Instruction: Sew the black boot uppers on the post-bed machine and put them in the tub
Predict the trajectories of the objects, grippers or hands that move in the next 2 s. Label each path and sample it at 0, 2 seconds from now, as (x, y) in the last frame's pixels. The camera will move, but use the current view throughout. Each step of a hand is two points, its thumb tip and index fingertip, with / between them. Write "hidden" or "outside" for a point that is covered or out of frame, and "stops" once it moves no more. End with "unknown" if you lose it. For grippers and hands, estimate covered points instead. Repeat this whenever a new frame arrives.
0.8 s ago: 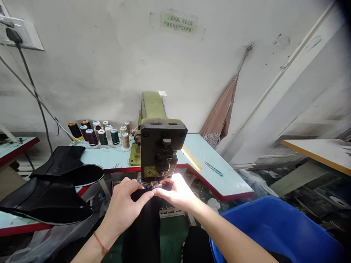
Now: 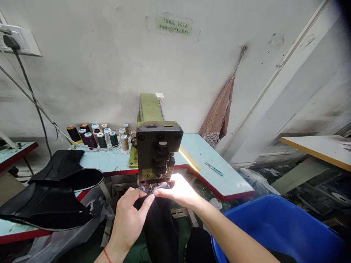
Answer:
black boot upper: (160, 226) (144, 222)
left hand: (152, 193)/(148, 200) (147, 241)/(147, 239)
right hand: (153, 192)/(156, 193) (145, 247)/(148, 235)

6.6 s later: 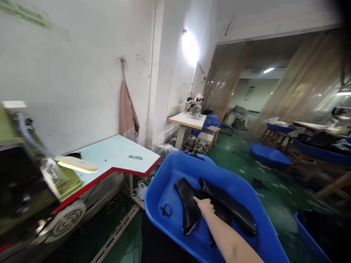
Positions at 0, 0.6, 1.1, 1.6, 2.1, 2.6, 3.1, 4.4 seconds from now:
black boot upper: (230, 205) (232, 202) (124, 228) (99, 225) (91, 229) (74, 248) outside outside
right hand: (195, 195)/(201, 198) (204, 173)/(205, 176) (125, 229)/(124, 220) (115, 193)/(123, 193) (105, 192)/(111, 193) (86, 203)/(90, 203) (56, 224)/(63, 220) (54, 230)/(65, 226)

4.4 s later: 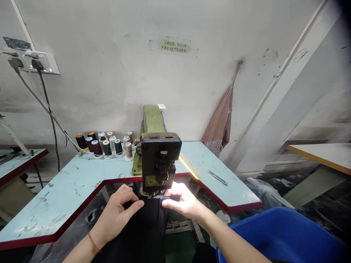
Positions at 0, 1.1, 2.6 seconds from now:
black boot upper: (144, 230) (139, 235) (155, 237)
left hand: (143, 199)/(133, 209) (149, 197)/(145, 204) (153, 199)/(150, 206)
right hand: (162, 203)/(164, 204) (155, 201)/(157, 202) (155, 199)/(159, 201)

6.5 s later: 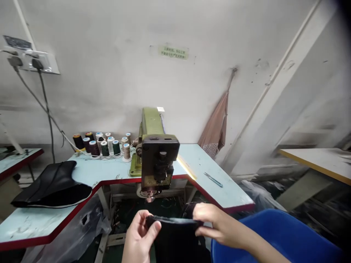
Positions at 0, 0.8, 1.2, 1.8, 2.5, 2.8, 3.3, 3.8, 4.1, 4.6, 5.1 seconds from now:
black boot upper: (178, 241) (170, 218) (172, 216) (165, 229) (148, 236) (142, 239) (142, 241) (144, 238) (143, 240) (148, 240) (157, 235)
left hand: (160, 219)/(153, 221) (153, 198)/(150, 207) (154, 198)/(151, 207) (138, 202)/(133, 206) (119, 200)/(116, 198) (149, 198)/(145, 201) (135, 197)/(129, 205) (148, 198)/(144, 201) (145, 198)/(141, 202) (149, 201)/(145, 205) (149, 201)/(144, 204)
right hand: (194, 229)/(199, 235) (188, 199)/(194, 204) (192, 198)/(197, 203) (177, 196)/(177, 197) (152, 199)/(153, 196) (150, 198)/(150, 195) (155, 201)/(158, 200) (154, 202)/(157, 201) (154, 201)/(157, 200) (155, 200)/(163, 203) (152, 199)/(162, 199)

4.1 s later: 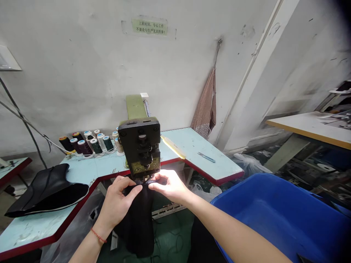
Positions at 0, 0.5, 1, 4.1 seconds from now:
black boot upper: (138, 221) (142, 220) (150, 215) (106, 243)
left hand: (140, 185)/(136, 190) (144, 186)/(141, 191) (144, 187)/(140, 190) outside/(54, 258)
right hand: (149, 185)/(152, 185) (149, 185)/(158, 186) (146, 184)/(156, 183) (120, 238)/(115, 233)

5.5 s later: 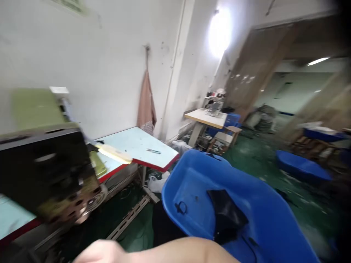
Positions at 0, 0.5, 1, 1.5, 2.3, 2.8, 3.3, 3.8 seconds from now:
black boot upper: (226, 214) (232, 218) (177, 192) (132, 224) (124, 217) (108, 237) outside outside

